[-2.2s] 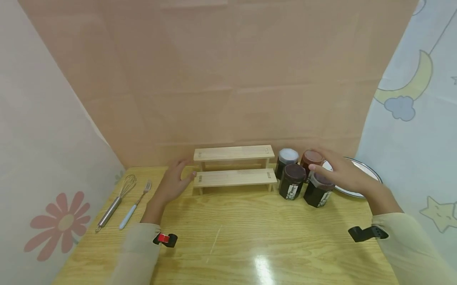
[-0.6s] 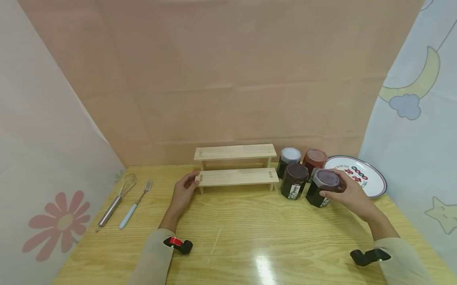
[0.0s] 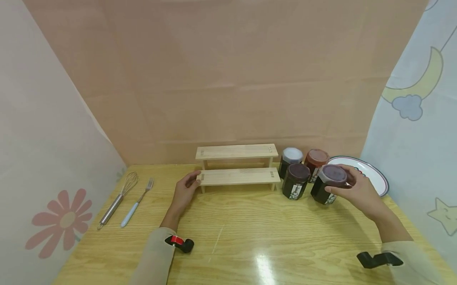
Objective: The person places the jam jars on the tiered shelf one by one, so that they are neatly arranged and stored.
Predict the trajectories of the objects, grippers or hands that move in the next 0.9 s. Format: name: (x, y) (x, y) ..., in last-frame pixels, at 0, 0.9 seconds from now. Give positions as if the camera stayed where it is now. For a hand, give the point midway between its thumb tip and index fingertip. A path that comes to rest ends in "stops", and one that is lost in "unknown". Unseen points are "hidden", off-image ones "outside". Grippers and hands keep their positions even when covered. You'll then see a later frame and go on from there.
dark jam jar with purple lid: (328, 185) (313, 149)
right hand: (336, 179) (320, 139)

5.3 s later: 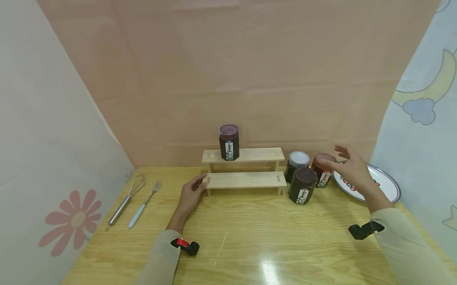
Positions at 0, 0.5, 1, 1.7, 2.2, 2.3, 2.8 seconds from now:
red jam jar: (321, 170) (323, 170) (323, 171) (331, 163) (331, 152) (329, 149) (311, 147)
right hand: (334, 153) (331, 163) (331, 163) (339, 154) (339, 142) (338, 140) (318, 135)

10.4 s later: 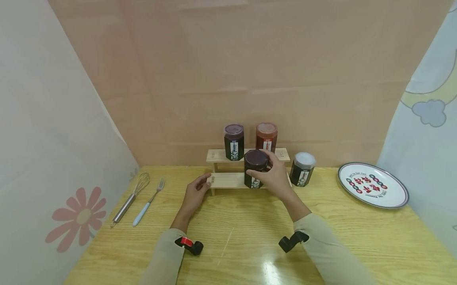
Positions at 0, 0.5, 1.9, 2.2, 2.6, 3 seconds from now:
dark jam jar with dark maroon lid: (256, 169) (245, 170) (241, 169) (239, 169) (233, 169) (233, 168)
right hand: (256, 161) (244, 161) (250, 167) (248, 166) (242, 166) (246, 165)

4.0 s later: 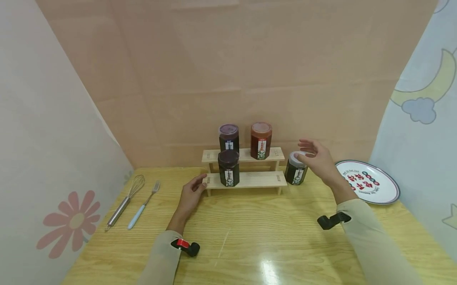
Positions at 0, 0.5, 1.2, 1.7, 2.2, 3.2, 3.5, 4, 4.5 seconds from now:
dark jam jar with white lid: (296, 169) (296, 169) (298, 168) (301, 170) (305, 166) (281, 170) (274, 172) (274, 171) (270, 171)
right hand: (302, 147) (307, 152) (304, 160) (307, 161) (312, 157) (285, 160) (278, 161) (283, 164) (279, 165)

